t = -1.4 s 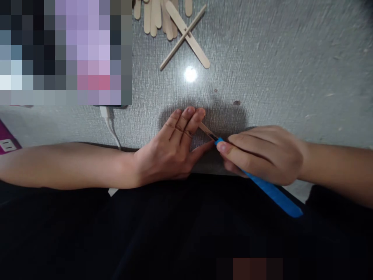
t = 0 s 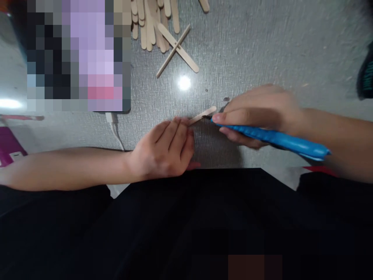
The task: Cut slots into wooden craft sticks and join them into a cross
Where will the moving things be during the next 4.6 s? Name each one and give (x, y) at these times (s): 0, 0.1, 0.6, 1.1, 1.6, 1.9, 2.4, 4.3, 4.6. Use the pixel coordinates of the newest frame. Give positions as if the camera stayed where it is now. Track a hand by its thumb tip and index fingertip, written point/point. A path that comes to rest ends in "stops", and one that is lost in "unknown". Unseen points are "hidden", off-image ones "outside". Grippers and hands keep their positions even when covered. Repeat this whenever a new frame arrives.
blue utility knife: hidden (257, 143) (253, 150) (256, 147) (258, 147) (262, 147) hidden hidden hidden
short wooden craft stick: (202, 115) (200, 115) (197, 124) (197, 122) (196, 121) (198, 121) (196, 122) (181, 132) (185, 133)
left hand: (203, 167)/(191, 134) (203, 161)/(193, 141) (202, 139)/(201, 104) (196, 140)/(201, 102) (199, 141)/(202, 102) (198, 142)/(204, 102) (199, 139)/(202, 104) unknown

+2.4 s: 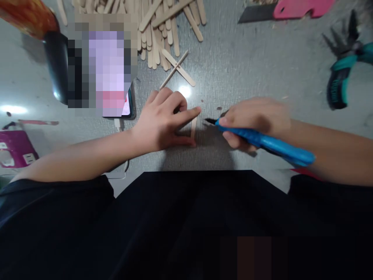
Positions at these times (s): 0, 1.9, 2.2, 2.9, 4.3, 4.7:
short wooden craft stick: (194, 127) (180, 136) (185, 137) (193, 140) (233, 89) (218, 79)
left hand: (197, 143)/(199, 112) outside (235, 150)/(210, 151) (177, 139)/(179, 136) (247, 58)/(245, 65) (215, 89)/(214, 91)

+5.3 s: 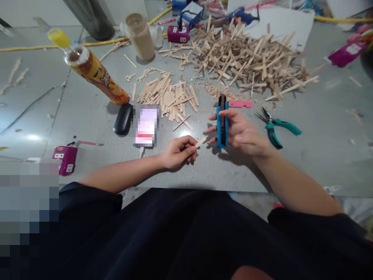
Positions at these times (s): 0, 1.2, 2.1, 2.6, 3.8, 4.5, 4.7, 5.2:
blue utility knife: (222, 124) (212, 139) (211, 140) (210, 140) (210, 144) (209, 142) stops
short wooden craft stick: (200, 143) (191, 130) (191, 128) (192, 130) (192, 136) (192, 134) (192, 132) (192, 129)
left hand: (200, 147)/(195, 149) (192, 134)/(191, 141) (192, 132)/(188, 139) (191, 135)/(188, 141) (193, 141)/(185, 156) (194, 141)/(187, 155) (193, 138)/(188, 152) (194, 135)/(188, 150)
right hand: (229, 139)/(222, 117) (208, 146)/(206, 136) (206, 146)/(202, 133) (205, 147)/(201, 134) (208, 151)/(199, 136) (207, 149)/(198, 137) (206, 148)/(200, 139) (205, 148)/(202, 135)

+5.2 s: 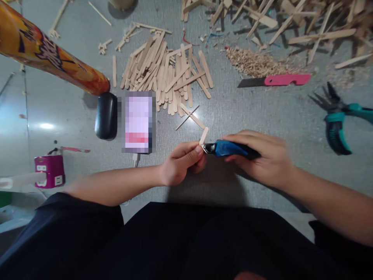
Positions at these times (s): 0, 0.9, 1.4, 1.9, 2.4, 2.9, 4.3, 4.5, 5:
blue utility knife: (232, 149) (232, 151) (234, 157) (231, 152) stops
short wooden craft stick: (203, 138) (202, 137) (205, 147) (203, 139) (202, 137) (203, 139) (204, 141) (204, 139) (201, 135)
left hand: (206, 147)/(197, 165) (206, 145)/(196, 165) (210, 158)/(197, 172) (206, 150)/(194, 168) (208, 146)/(194, 165) (208, 148)/(195, 166) (210, 150)/(193, 169) (209, 149)/(196, 167) (206, 146)/(196, 163)
right hand: (222, 159)/(218, 141) (224, 160)/(219, 141) (227, 166)/(212, 149) (222, 161)/(217, 143) (226, 162)/(220, 143) (226, 160)/(219, 141) (226, 162)/(211, 152) stops

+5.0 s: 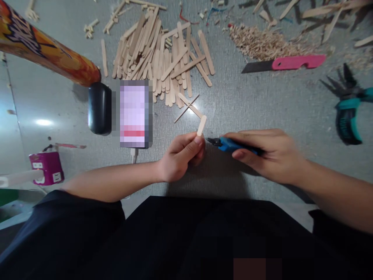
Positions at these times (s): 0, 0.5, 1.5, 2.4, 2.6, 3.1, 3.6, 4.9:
short wooden craft stick: (201, 128) (202, 127) (206, 140) (202, 128) (203, 130) (206, 136) (206, 138) (205, 132)
left hand: (207, 139)/(196, 157) (209, 141)/(197, 157) (213, 150)/(190, 165) (209, 140)/(193, 158) (208, 139)/(192, 159) (214, 145)/(190, 163) (214, 149)/(189, 165) (214, 143)/(194, 160)
right hand: (230, 154)/(213, 143) (229, 151)/(215, 142) (234, 159)/(215, 139) (228, 151)/(224, 132) (230, 154)/(220, 135) (231, 158)/(217, 143) (232, 159)/(217, 141) (227, 156)/(225, 135)

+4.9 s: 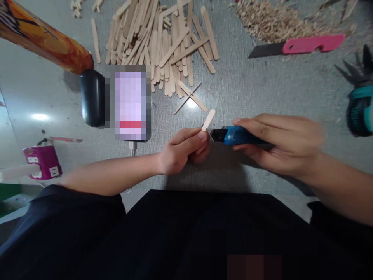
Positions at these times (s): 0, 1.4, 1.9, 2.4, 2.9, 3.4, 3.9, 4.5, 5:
blue utility knife: (242, 137) (241, 137) (241, 145) (241, 139) (240, 138) (243, 140) (246, 133) (243, 137) hidden
short wooden craft stick: (207, 122) (208, 123) (209, 132) (203, 117) (206, 120) (209, 126) (206, 119) (209, 123) (214, 134)
left hand: (217, 134)/(195, 153) (211, 130)/(192, 156) (217, 144)/(191, 160) (214, 129)/(193, 149) (218, 135)/(197, 153) (217, 140)/(196, 158) (216, 136)/(198, 152) (216, 137)/(198, 154) (214, 151)/(198, 164)
right hand: (230, 148)/(228, 126) (230, 151)/(222, 131) (232, 154)/(214, 136) (234, 148)/(217, 132) (233, 147)/(216, 130) (231, 149)/(219, 136) (233, 145)/(225, 128) (231, 149)/(222, 135) unknown

